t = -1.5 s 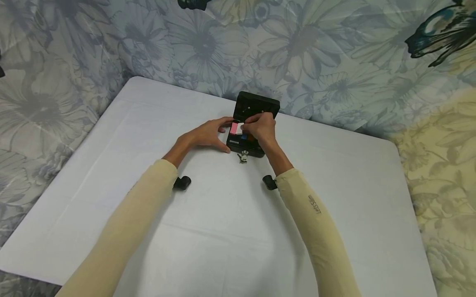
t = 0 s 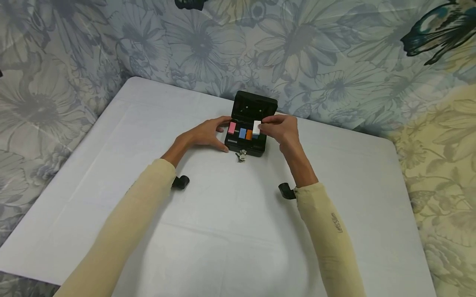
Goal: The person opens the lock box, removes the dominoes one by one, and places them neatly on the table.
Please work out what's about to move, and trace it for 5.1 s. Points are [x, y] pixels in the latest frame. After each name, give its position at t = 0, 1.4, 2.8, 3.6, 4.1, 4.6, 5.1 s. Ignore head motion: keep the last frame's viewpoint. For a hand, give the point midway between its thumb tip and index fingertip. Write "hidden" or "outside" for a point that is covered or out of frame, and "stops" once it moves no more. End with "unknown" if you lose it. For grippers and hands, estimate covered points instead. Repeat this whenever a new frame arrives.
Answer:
white domino: [257, 127] [287, 145] stops
right hand: [268, 123] [299, 141] [299, 142] [298, 137] [291, 131] [278, 127] [265, 124]

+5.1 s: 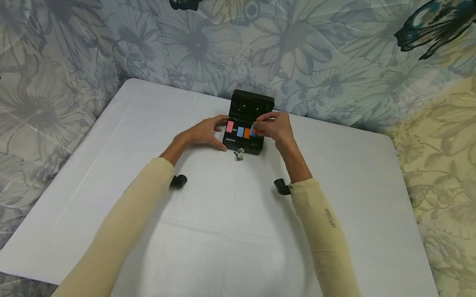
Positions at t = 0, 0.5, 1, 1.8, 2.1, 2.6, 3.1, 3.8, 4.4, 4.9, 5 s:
right hand: [262, 122] [251, 121] [244, 122] [241, 121] [239, 122] [238, 123] [237, 123] [236, 123] [239, 121] [244, 120] [245, 120]

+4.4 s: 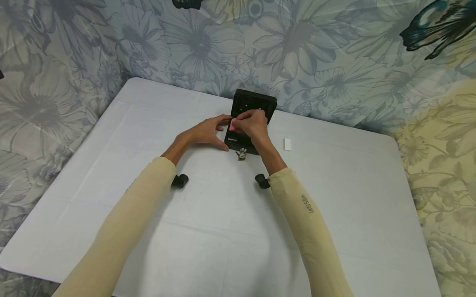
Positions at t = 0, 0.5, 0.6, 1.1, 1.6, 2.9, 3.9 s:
pink domino: [233, 125] [237, 123] [239, 124] [244, 124] [249, 124] [276, 128] [296, 140]
right hand: [241, 120] [246, 120] [248, 120] [254, 120] [259, 121] [286, 125] [305, 138]

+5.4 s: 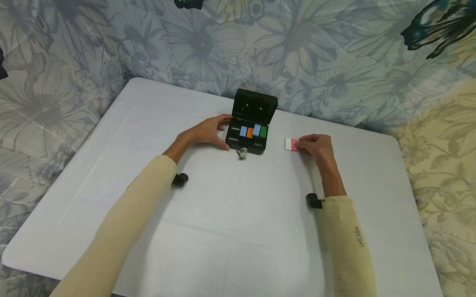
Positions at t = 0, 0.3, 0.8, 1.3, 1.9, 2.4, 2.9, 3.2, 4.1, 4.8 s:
right hand: [305, 142] [308, 138] [305, 133] [294, 129] [281, 126] [273, 123] [268, 123] [267, 123] [264, 124] [263, 124]

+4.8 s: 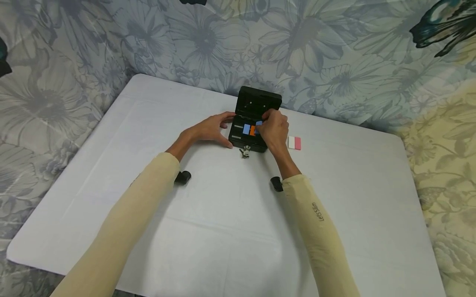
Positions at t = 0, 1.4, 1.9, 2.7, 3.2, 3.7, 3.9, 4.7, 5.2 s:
light blue domino: [259, 126] [273, 124] [288, 128] [307, 141] [304, 144] stops
right hand: [266, 122] [282, 120] [298, 124] [315, 137] [313, 139] [313, 141] [314, 140] [301, 128] [286, 127]

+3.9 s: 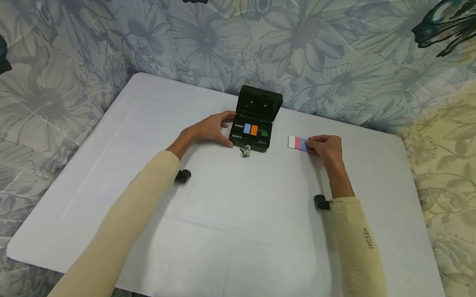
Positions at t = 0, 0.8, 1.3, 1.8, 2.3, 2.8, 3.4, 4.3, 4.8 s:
right hand: [315, 140] [302, 128] [287, 126] [279, 126] [273, 128] [271, 129] [267, 128] [271, 126] [274, 126]

